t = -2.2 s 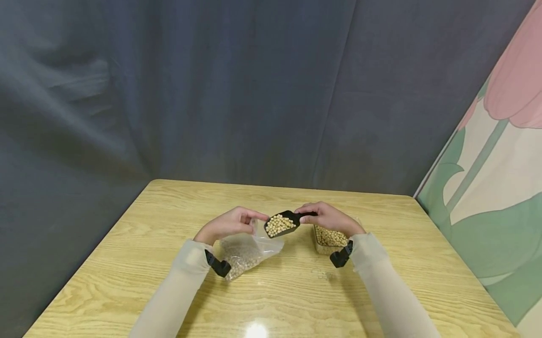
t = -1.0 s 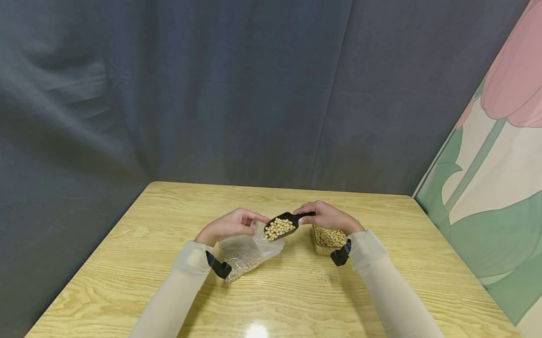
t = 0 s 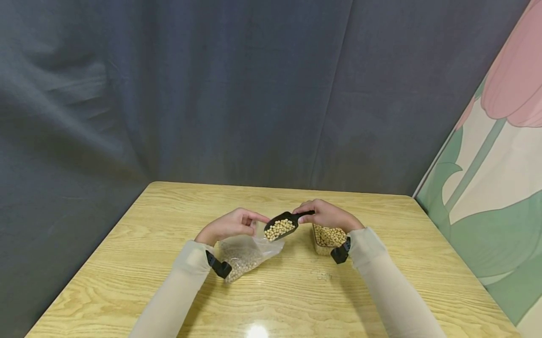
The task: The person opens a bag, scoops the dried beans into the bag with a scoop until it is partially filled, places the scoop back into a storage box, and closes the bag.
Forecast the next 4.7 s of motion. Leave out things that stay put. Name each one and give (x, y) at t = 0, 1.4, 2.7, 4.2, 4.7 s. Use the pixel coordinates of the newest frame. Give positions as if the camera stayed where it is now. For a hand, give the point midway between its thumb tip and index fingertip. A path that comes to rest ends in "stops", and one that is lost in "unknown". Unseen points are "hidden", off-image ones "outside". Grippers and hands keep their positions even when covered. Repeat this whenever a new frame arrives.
black plastic scoop: (284, 224) (283, 224) (284, 223) (307, 218) (321, 217)
right hand: (300, 218) (300, 217) (300, 217) (326, 212) (339, 211)

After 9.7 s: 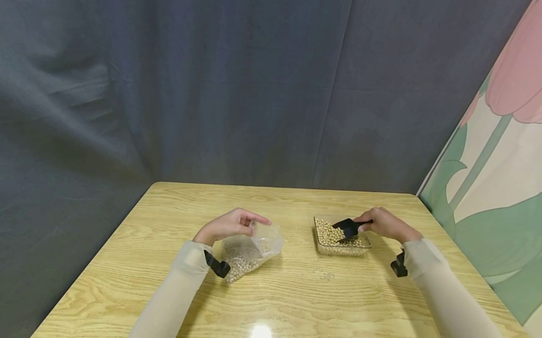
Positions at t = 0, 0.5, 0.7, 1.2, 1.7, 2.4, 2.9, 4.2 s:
black plastic scoop: (349, 227) (347, 227) (347, 227) (345, 227) (342, 229) (337, 230) stops
right hand: (361, 227) (360, 227) (360, 227) (359, 226) (355, 227) (350, 229) (351, 227) (354, 224)

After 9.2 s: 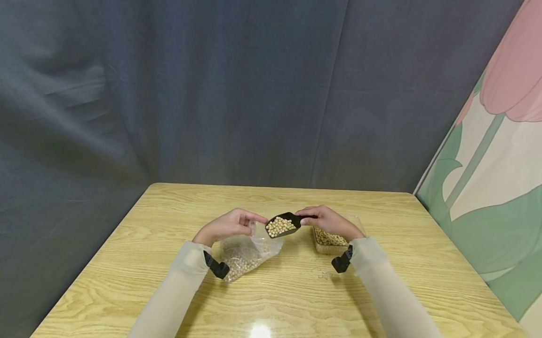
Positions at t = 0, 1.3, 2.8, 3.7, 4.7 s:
black plastic scoop: (285, 224) (283, 225) (281, 224) (281, 224) (290, 214)
right hand: (303, 218) (300, 217) (298, 215) (297, 215) (309, 207)

